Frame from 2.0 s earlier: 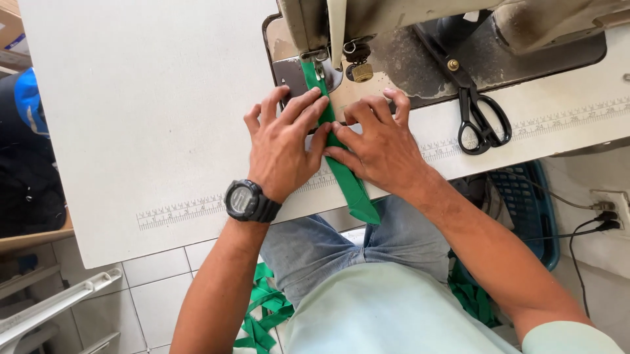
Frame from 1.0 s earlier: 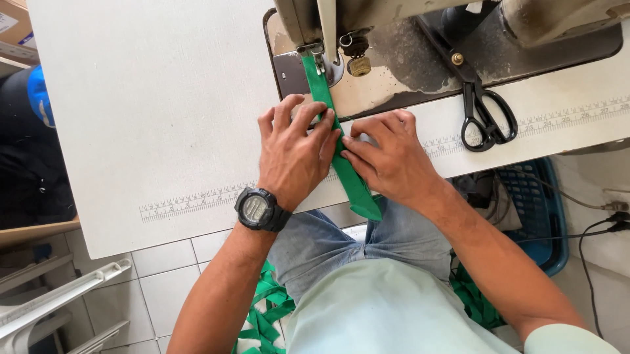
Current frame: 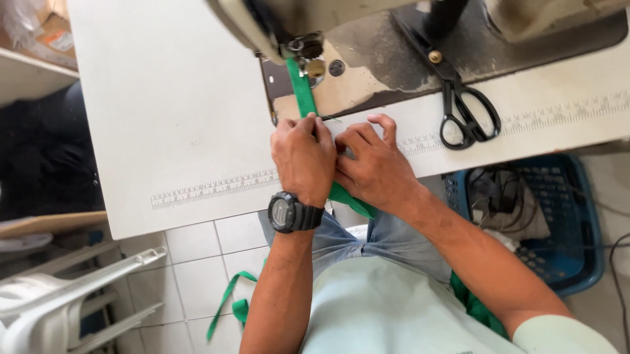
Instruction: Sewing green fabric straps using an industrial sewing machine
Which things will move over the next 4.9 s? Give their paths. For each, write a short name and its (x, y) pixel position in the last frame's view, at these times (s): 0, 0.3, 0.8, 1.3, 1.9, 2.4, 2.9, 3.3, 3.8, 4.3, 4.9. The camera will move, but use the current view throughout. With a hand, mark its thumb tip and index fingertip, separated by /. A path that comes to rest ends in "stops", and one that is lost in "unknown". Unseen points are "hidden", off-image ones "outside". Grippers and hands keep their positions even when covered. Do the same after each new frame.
green fabric strap: (307, 106) (308, 103) (307, 100) (313, 132) (296, 128) (296, 114) (295, 115) (294, 113) (293, 114) (294, 113) (297, 125)
left hand: (316, 124)/(316, 118) (314, 125)/(314, 118) (315, 126)/(314, 120) (307, 152)/(312, 121) (312, 168)/(302, 137) (301, 123)/(287, 93) (300, 124)/(285, 91) (297, 125)/(295, 92) (297, 124)/(292, 96) (298, 123)/(295, 97) (296, 115)/(295, 88)
right hand: (327, 161)/(341, 162) (328, 163)/(339, 162) (329, 169)/(341, 165) (325, 167)/(329, 155) (306, 148)/(302, 125) (299, 146)/(304, 122) (296, 145)/(305, 126) (293, 144)/(303, 125) (294, 143)/(302, 124) (292, 139)/(305, 122) (293, 132)/(302, 111)

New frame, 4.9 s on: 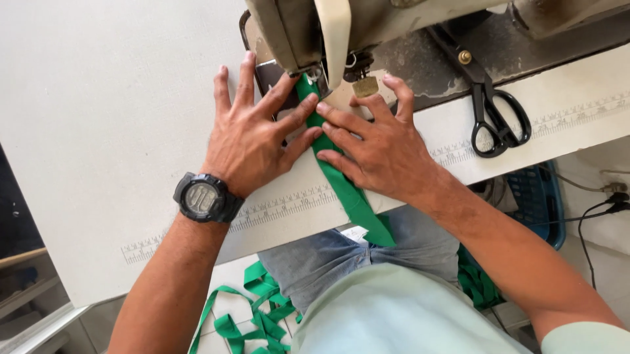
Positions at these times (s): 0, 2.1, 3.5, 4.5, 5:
green fabric strap: (321, 141) (328, 154) (345, 205) (339, 178) (334, 167)
left hand: (319, 128)/(315, 95) (311, 134)/(315, 101) (387, 319)/(386, 325) (321, 149)/(334, 144) (330, 142)/(331, 135)
right hand: (316, 149)/(325, 123) outside/(581, 306) (366, 294)/(380, 297) (362, 274)/(376, 275) (352, 249)/(376, 228)

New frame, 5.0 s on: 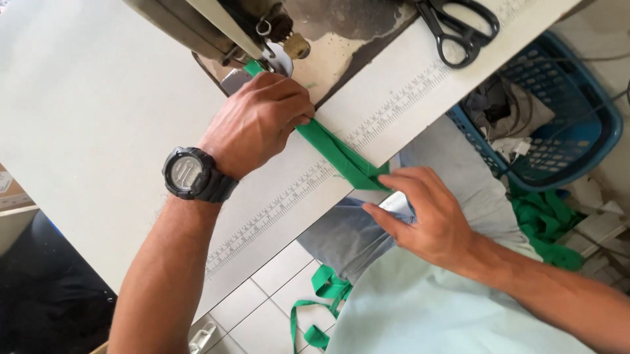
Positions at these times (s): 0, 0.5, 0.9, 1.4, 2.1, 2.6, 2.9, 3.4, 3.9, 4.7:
green fabric strap: (321, 140) (322, 134) (319, 128) (321, 126) (314, 118) (307, 111) (310, 112) (302, 110) (299, 124) (322, 143)
left hand: (310, 121)/(308, 114) (308, 113)/(307, 111) (297, 109)/(304, 105) (299, 111)/(302, 105) (294, 97)/(298, 102) (293, 93)/(297, 92) (298, 93)/(296, 91) (287, 103)/(288, 92) (337, 152)/(304, 152) (347, 155)/(318, 161)
right hand: (368, 206)/(381, 178) (336, 163)/(346, 153) (339, 156)/(345, 153) (343, 157)/(349, 156) (325, 143)/(335, 133) (333, 136)/(336, 135) (335, 133)/(339, 133) (327, 139)/(333, 140) (344, 192)/(347, 169) (403, 246)/(424, 245)

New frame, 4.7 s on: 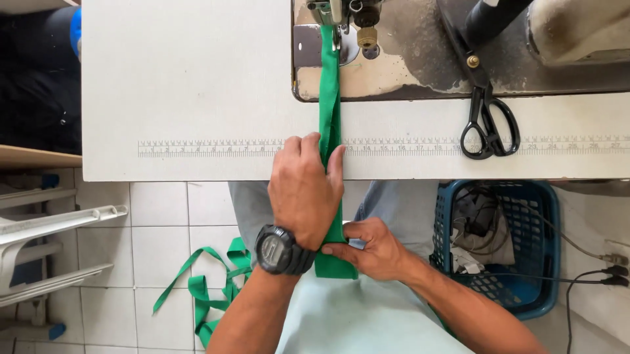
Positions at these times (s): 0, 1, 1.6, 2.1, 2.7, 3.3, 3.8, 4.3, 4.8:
green fabric strap: (330, 126) (330, 101) (333, 95) (332, 86) (330, 86) (331, 100) (329, 107) (331, 105) (325, 97)
left hand: (339, 149)/(316, 136) (344, 113)/(323, 114) (345, 110)/(331, 105) (340, 106)/(322, 95) (332, 105)/(323, 96) (331, 107)/(325, 97) (321, 84)/(323, 72) (306, 85)/(322, 64) (320, 105)/(319, 90)
right hand: (324, 246)/(339, 257) (327, 251)/(326, 249) (319, 244)/(316, 246) (318, 239)/(327, 247) (321, 252)/(337, 239) (341, 93)/(337, 84) (330, 94)/(333, 90) (328, 88)/(331, 89) (331, 110)/(329, 101)

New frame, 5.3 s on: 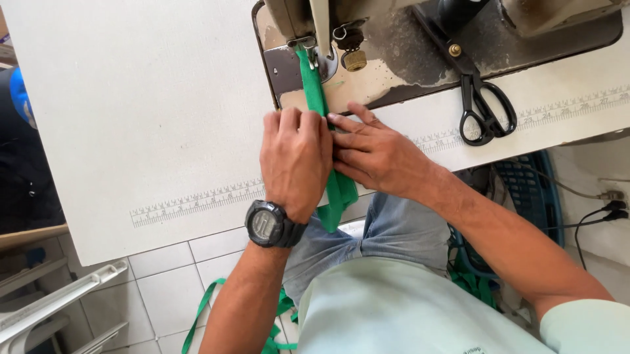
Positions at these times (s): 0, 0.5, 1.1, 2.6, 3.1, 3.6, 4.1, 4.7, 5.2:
green fabric strap: (319, 108) (320, 107) (323, 109) (320, 104) (321, 104) (319, 113) (316, 121) (317, 119) (316, 110)
left hand: (321, 120)/(315, 128) (321, 121)/(319, 125) (324, 122)/(321, 126) (322, 126)/(325, 122) (327, 121)/(328, 117) (332, 154)/(328, 121) (307, 93)/(304, 85) (304, 99)/(295, 101) (302, 90)/(298, 60)
right hand: (326, 163)/(330, 154) (326, 168)/(327, 161) (330, 170)/(329, 163) (333, 168)/(333, 164) (333, 167)/(332, 164) (339, 118)/(325, 109) (318, 134)/(317, 120) (318, 145)/(321, 124) (320, 143)/(323, 124)

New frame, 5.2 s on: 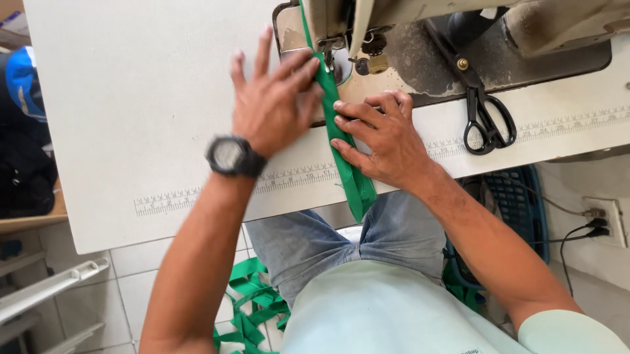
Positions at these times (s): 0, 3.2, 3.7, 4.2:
green fabric strap: (332, 110) (326, 76) (319, 65) (322, 79)
left hand: (319, 89)/(317, 61) outside unknown

